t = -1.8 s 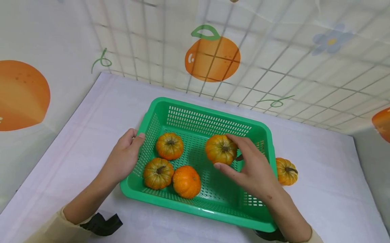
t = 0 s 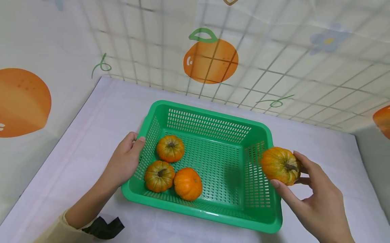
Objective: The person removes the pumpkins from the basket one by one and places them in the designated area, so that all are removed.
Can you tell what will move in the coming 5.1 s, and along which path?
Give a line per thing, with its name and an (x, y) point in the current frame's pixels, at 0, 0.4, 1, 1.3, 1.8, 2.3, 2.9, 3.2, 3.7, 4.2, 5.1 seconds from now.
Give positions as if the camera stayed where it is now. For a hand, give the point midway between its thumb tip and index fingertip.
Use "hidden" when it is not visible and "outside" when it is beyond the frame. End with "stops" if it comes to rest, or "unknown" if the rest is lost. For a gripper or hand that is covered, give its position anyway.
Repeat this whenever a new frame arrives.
small orange-green pumpkin: (280, 166) (297, 172) (312, 173) (317, 178) (296, 184) (280, 184) hidden hidden hidden hidden hidden
right hand: (291, 165) (306, 169) (322, 172) (326, 176) (307, 181) (282, 182) (278, 178) (282, 177) (282, 175) (283, 175) (283, 168)

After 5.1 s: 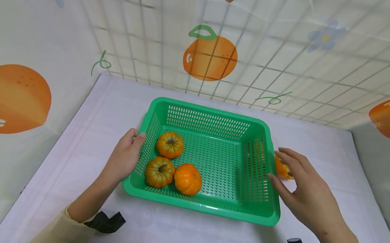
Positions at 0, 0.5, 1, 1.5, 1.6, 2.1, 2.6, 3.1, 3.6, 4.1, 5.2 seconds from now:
small orange-yellow pumpkin: (188, 180) (188, 180) (188, 180) (188, 180) (188, 180) (187, 180) (193, 167) (195, 163) (196, 163) (196, 164) (190, 160)
right hand: (280, 164) (241, 169) (219, 181) (202, 181) (200, 179) (194, 178) (200, 167) (196, 165) (199, 163) stops

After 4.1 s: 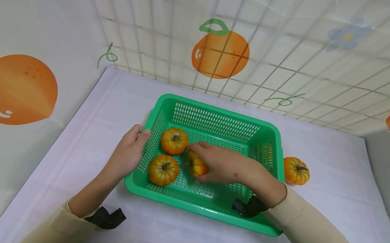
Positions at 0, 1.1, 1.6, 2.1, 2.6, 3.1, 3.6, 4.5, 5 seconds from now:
small orange-yellow pumpkin: (200, 164) (194, 160) (193, 164) (195, 164) (195, 165) (193, 165) (194, 160) (189, 157) (189, 156)
right hand: (203, 163) (202, 161) (203, 162) (206, 161) (207, 163) (206, 164) (206, 157) (203, 154) (203, 153)

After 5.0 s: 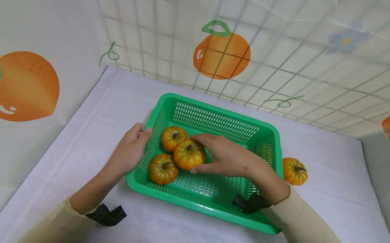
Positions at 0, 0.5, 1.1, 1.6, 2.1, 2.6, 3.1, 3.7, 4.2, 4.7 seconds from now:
small orange-yellow pumpkin: (190, 155) (189, 151) (200, 143) (226, 150) (285, 168) (305, 178) (304, 185) (296, 193) (293, 194) (293, 194)
right hand: (203, 152) (203, 148) (215, 142) (242, 149) (293, 169) (314, 175) (312, 182) (303, 191) (299, 191) (299, 192)

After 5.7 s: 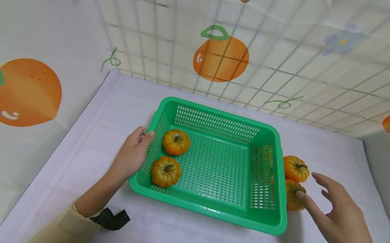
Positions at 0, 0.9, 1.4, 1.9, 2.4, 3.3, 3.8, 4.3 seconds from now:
right hand: (311, 181) (273, 164) (234, 154) (201, 152) (195, 153) (196, 147) stops

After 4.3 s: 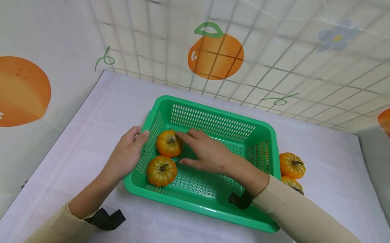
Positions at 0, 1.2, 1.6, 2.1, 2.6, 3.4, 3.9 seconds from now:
small orange-green pumpkin: (169, 144) (170, 144) (176, 147) (178, 147) (179, 149) (181, 151) (183, 153)
right hand: (191, 146) (189, 145) (189, 146) (191, 146) (193, 149) (194, 151) (196, 154)

